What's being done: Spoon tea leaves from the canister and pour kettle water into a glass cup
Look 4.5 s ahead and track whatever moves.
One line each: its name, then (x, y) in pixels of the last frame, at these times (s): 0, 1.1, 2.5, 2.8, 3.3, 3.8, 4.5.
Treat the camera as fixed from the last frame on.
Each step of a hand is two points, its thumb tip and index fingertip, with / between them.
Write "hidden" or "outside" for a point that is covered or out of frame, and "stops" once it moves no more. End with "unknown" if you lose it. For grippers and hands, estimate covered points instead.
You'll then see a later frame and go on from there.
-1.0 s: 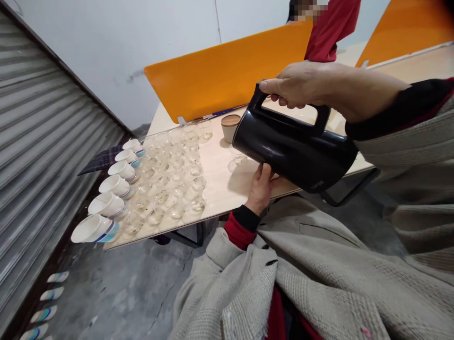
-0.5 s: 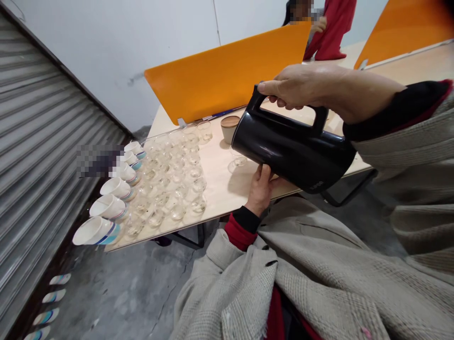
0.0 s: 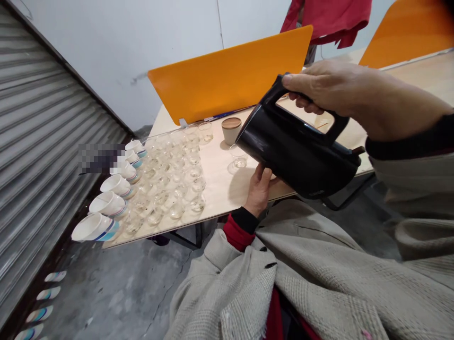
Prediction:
black electric kettle: (294, 151) (265, 63) (268, 97) stops
clear plastic cup: (238, 159) (238, 159) (238, 159) (238, 159) (238, 159) (238, 159) (235, 146)
left hand: (270, 165)/(273, 160) (281, 171)/(279, 159) (283, 175)/(285, 164) (244, 170)/(242, 164) (246, 175)/(246, 170) (258, 184)/(258, 188) (231, 143)/(230, 139)
right hand: (285, 75)/(298, 89) outside/(309, 29) (312, 59)/(299, 70) (272, 167)/(264, 168) (271, 175)/(263, 176) (267, 172)/(265, 174) (236, 142)/(234, 145)

